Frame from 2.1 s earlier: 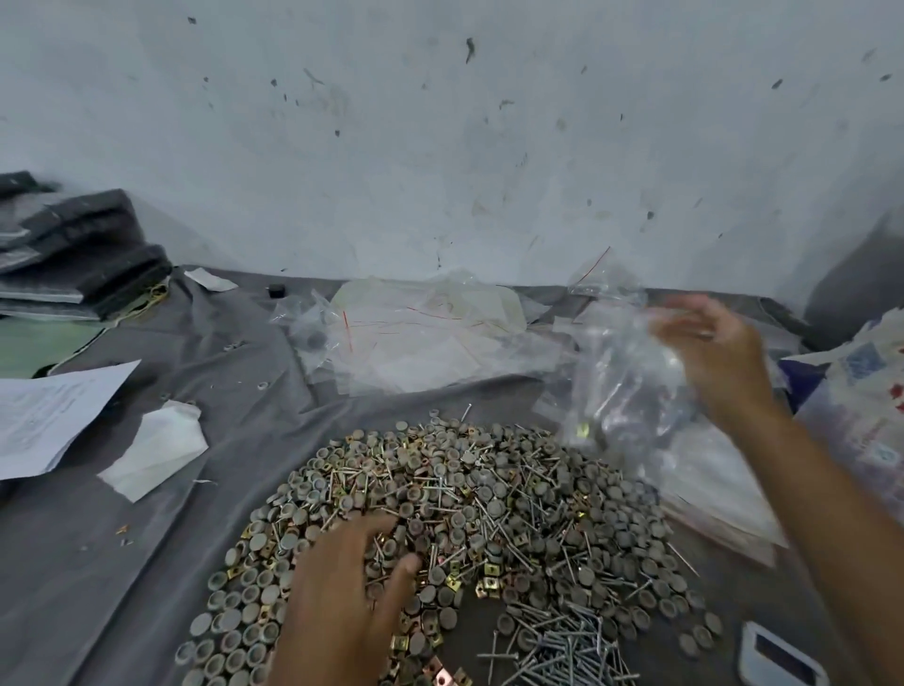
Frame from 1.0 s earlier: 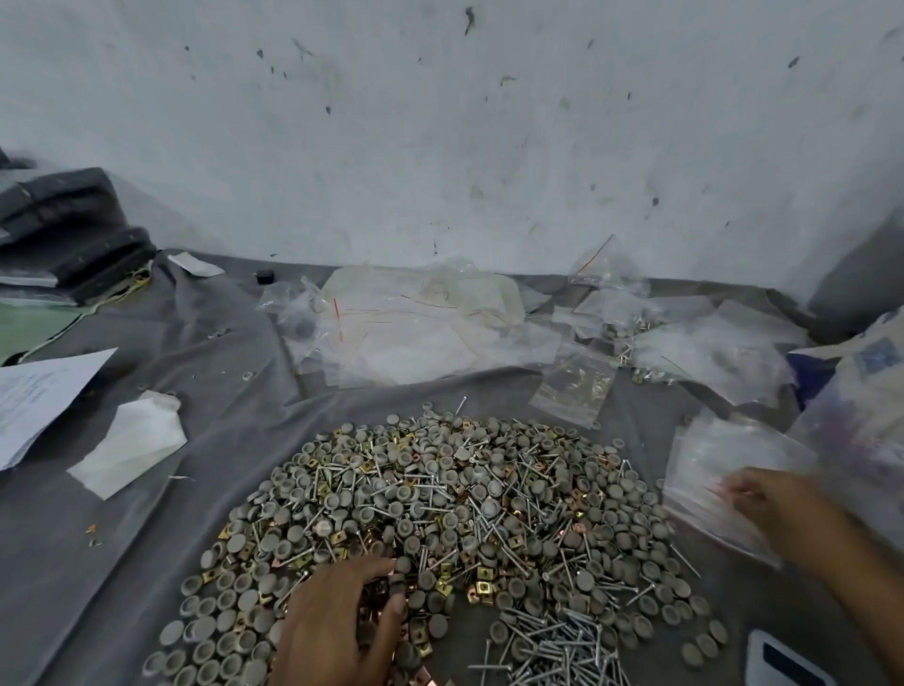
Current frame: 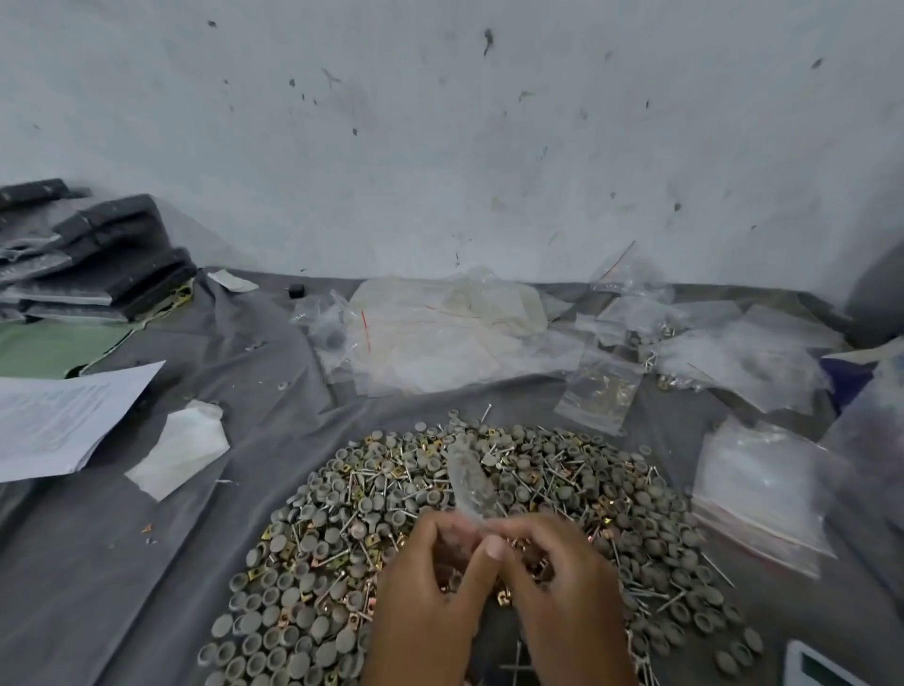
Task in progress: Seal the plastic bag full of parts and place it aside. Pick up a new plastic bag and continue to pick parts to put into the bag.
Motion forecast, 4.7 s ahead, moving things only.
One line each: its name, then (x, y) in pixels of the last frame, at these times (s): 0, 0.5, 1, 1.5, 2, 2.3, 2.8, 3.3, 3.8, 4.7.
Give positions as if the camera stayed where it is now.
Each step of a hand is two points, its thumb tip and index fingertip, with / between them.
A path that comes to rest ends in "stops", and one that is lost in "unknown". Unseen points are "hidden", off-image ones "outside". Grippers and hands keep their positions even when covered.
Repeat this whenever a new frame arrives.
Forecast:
clear zip bag with red seal: (472, 488) (476, 540) (455, 548) (475, 557) (455, 551) (447, 538) (449, 523) (457, 540) (456, 536) (457, 544)
left hand: (500, 545)/(483, 542) (477, 544)/(469, 545) (470, 568)/(458, 561) (453, 550)/(437, 549) (421, 552)/(413, 560) (427, 559)/(430, 570) (437, 556)/(435, 535) (434, 564)/(449, 550) (439, 559)/(436, 532) (431, 549)/(429, 549)
right hand: (483, 536)/(482, 538) (495, 538)/(482, 546) (489, 575)/(490, 537) (503, 559)/(536, 525) (477, 570)/(490, 532) (464, 569)/(477, 534) (519, 486)/(510, 465) (523, 478)/(520, 474) (461, 574)/(463, 558) (504, 572)/(504, 559)

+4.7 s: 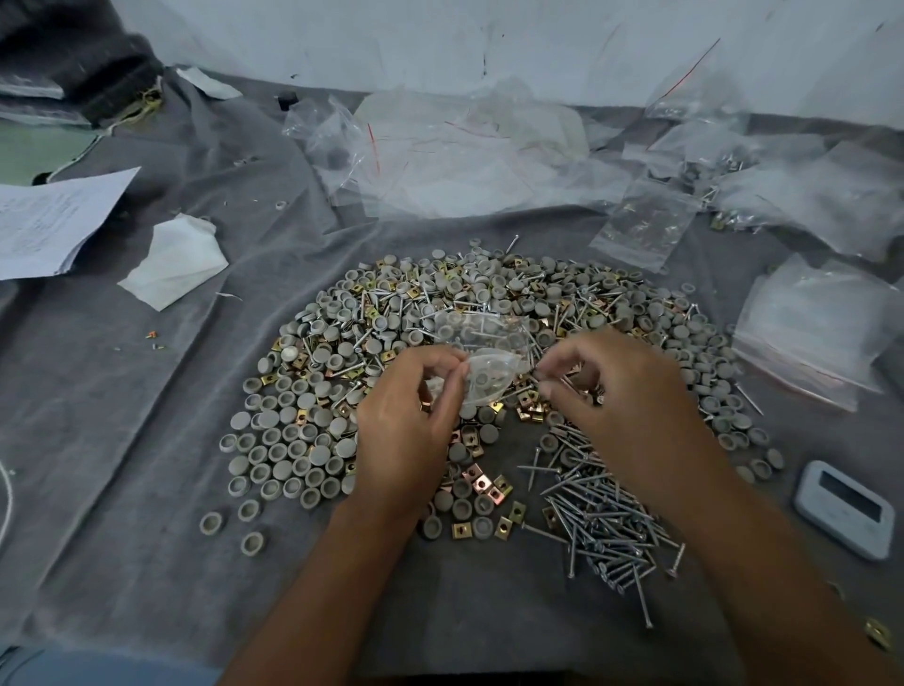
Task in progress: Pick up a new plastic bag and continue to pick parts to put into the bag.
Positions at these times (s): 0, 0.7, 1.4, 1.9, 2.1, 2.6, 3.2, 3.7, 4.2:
left hand: (455, 361)/(454, 359) (454, 359)/(450, 359) (453, 357)/(448, 361) (454, 358)/(447, 359) (453, 356)/(445, 355) (445, 351)/(438, 352) (443, 352)/(435, 353) (447, 354)/(440, 359) (444, 357)/(435, 363)
right hand: (535, 385)/(536, 371) (491, 423)/(488, 411) (501, 377)/(490, 346) (487, 373)/(495, 357) (514, 363)/(518, 348) (497, 412)/(485, 401) (475, 391)/(481, 394) (492, 363)/(495, 347) (495, 368)/(527, 365)

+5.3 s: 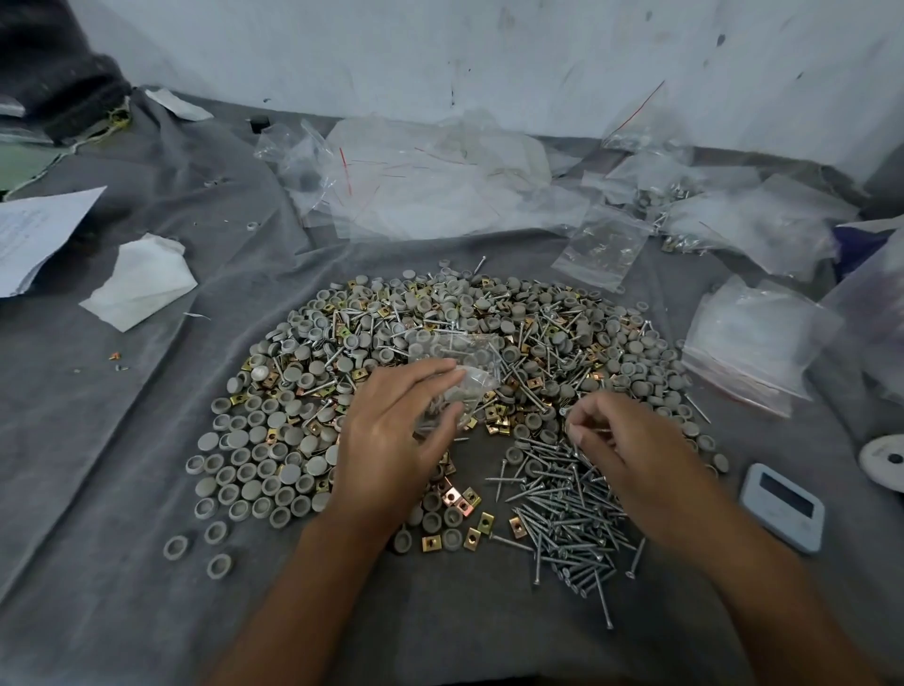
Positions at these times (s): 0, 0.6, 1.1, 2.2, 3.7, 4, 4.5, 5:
clear zip bag with red seal: (462, 371) (455, 379) (452, 381) (462, 377) (448, 384) (457, 382) stops
left hand: (453, 401)/(450, 366) (466, 409)/(453, 361) (467, 412)/(451, 362) stops
right hand: (567, 425)/(570, 436) (476, 384)/(476, 381) (482, 380)/(473, 357) (538, 464)/(537, 464) (468, 386)/(468, 359) (562, 405)/(560, 392) (572, 436)/(562, 434) (585, 446)/(587, 455)

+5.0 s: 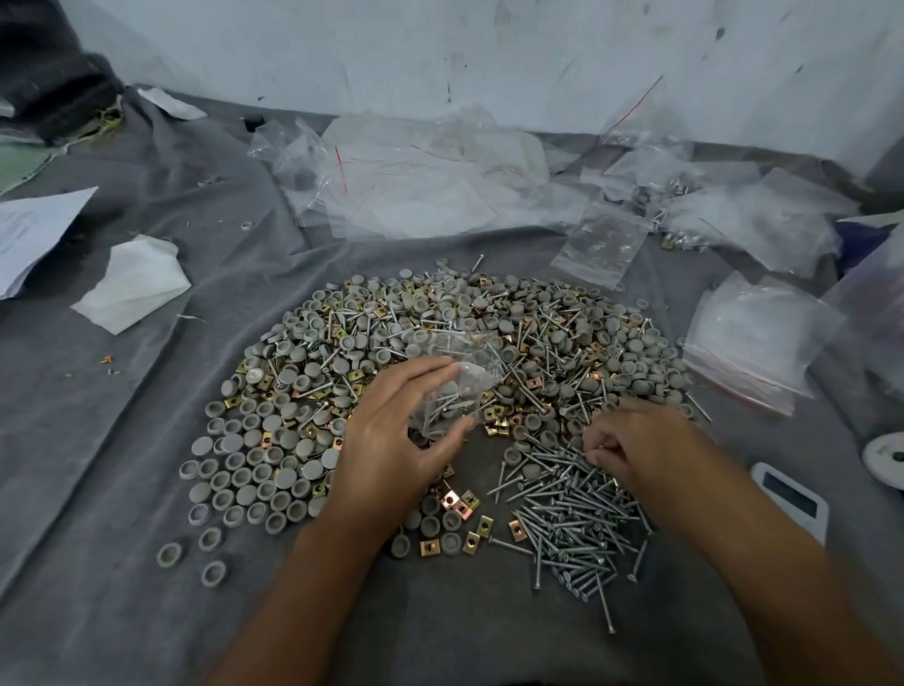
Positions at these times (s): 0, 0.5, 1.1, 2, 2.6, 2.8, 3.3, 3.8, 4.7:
clear zip bag with red seal: (458, 382) (446, 386) (444, 385) (455, 374) (408, 353) (427, 378) (438, 390) (443, 387) (457, 418)
left hand: (467, 419)/(450, 366) (468, 417)/(449, 364) (465, 415)/(447, 361) (467, 399)/(449, 343) (422, 372)/(414, 306) (452, 400)/(441, 326) (467, 408)/(457, 335) (466, 404)/(453, 330) (462, 432)/(445, 371)
right hand: (585, 447)/(587, 456) (462, 378)/(456, 378) (464, 373)/(469, 366) (453, 506)/(440, 471) (459, 511)/(465, 499) (473, 458)/(490, 453) (471, 366)/(471, 357) (489, 388)/(488, 370) (456, 563)/(459, 541)

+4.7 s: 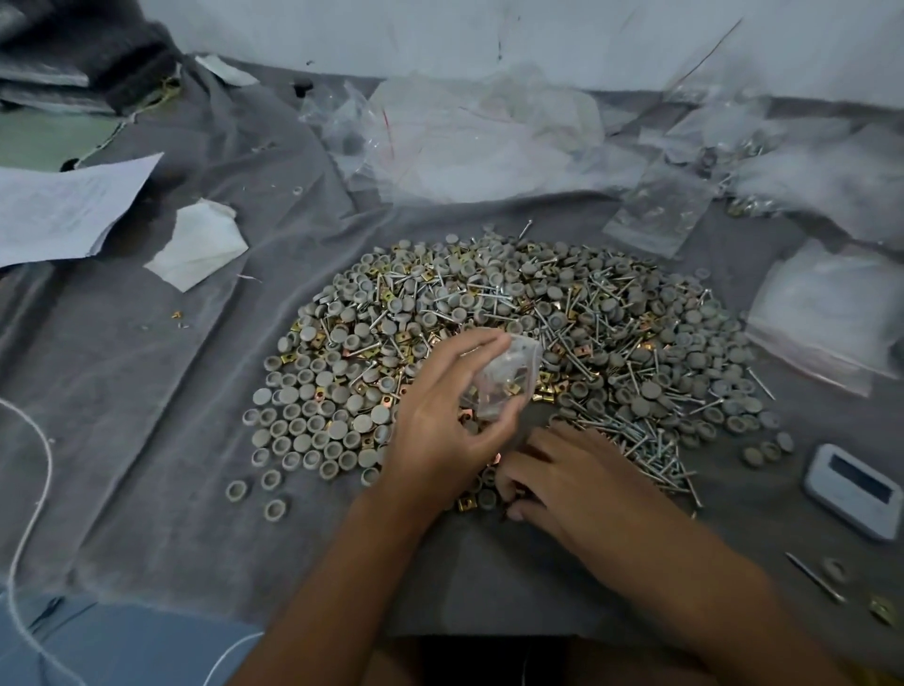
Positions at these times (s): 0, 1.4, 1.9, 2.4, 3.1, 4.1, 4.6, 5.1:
clear zip bag with red seal: (504, 378) (504, 380) (498, 387) (502, 374) (502, 372) (503, 372) (509, 372) (506, 341)
left hand: (509, 392)/(495, 331) (500, 393)/(500, 334) (516, 397)/(504, 335) (508, 393)/(495, 332) (508, 392)/(496, 329) (508, 392)/(497, 327) (524, 397)/(509, 330) (536, 373)/(528, 297)
right hand: (498, 518)/(502, 497) (482, 540)/(499, 503) (525, 383)/(518, 359) (533, 389)/(534, 352) (554, 344)/(553, 347) (527, 392)/(535, 356) (550, 346)/(550, 337) (542, 334)/(523, 328)

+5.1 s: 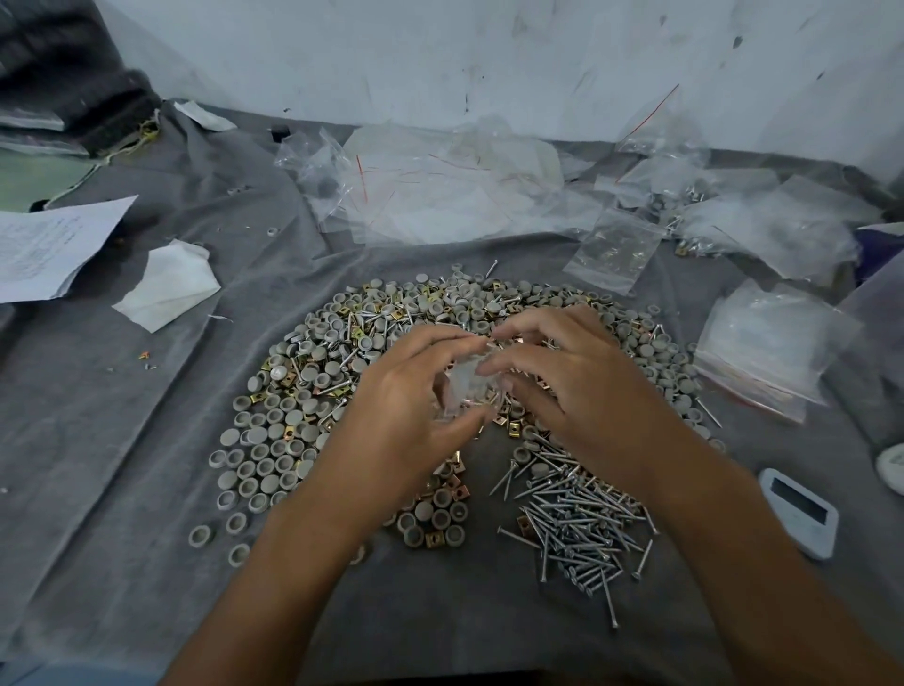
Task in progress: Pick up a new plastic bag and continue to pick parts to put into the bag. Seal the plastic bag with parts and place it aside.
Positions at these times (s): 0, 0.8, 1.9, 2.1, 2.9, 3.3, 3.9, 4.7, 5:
clear zip bag with red seal: (468, 382) (516, 338) (512, 382) (509, 374) (505, 367) (515, 373) (512, 373) (514, 369) (536, 373)
left hand: (495, 412)/(486, 340) (444, 310)/(440, 284) (534, 313)/(495, 260) (532, 321)/(473, 267) (509, 328)/(448, 294) (518, 328)/(459, 283) (525, 329)/(464, 296) (485, 331)/(418, 313) (482, 331)/(409, 308)
right hand: (500, 375)/(483, 368) (569, 271)/(575, 229) (535, 309)/(563, 253) (531, 316)/(560, 265) (527, 317)/(557, 265) (529, 315)/(557, 275) (524, 325)/(558, 279) (537, 314)/(593, 271) (558, 314)/(621, 271)

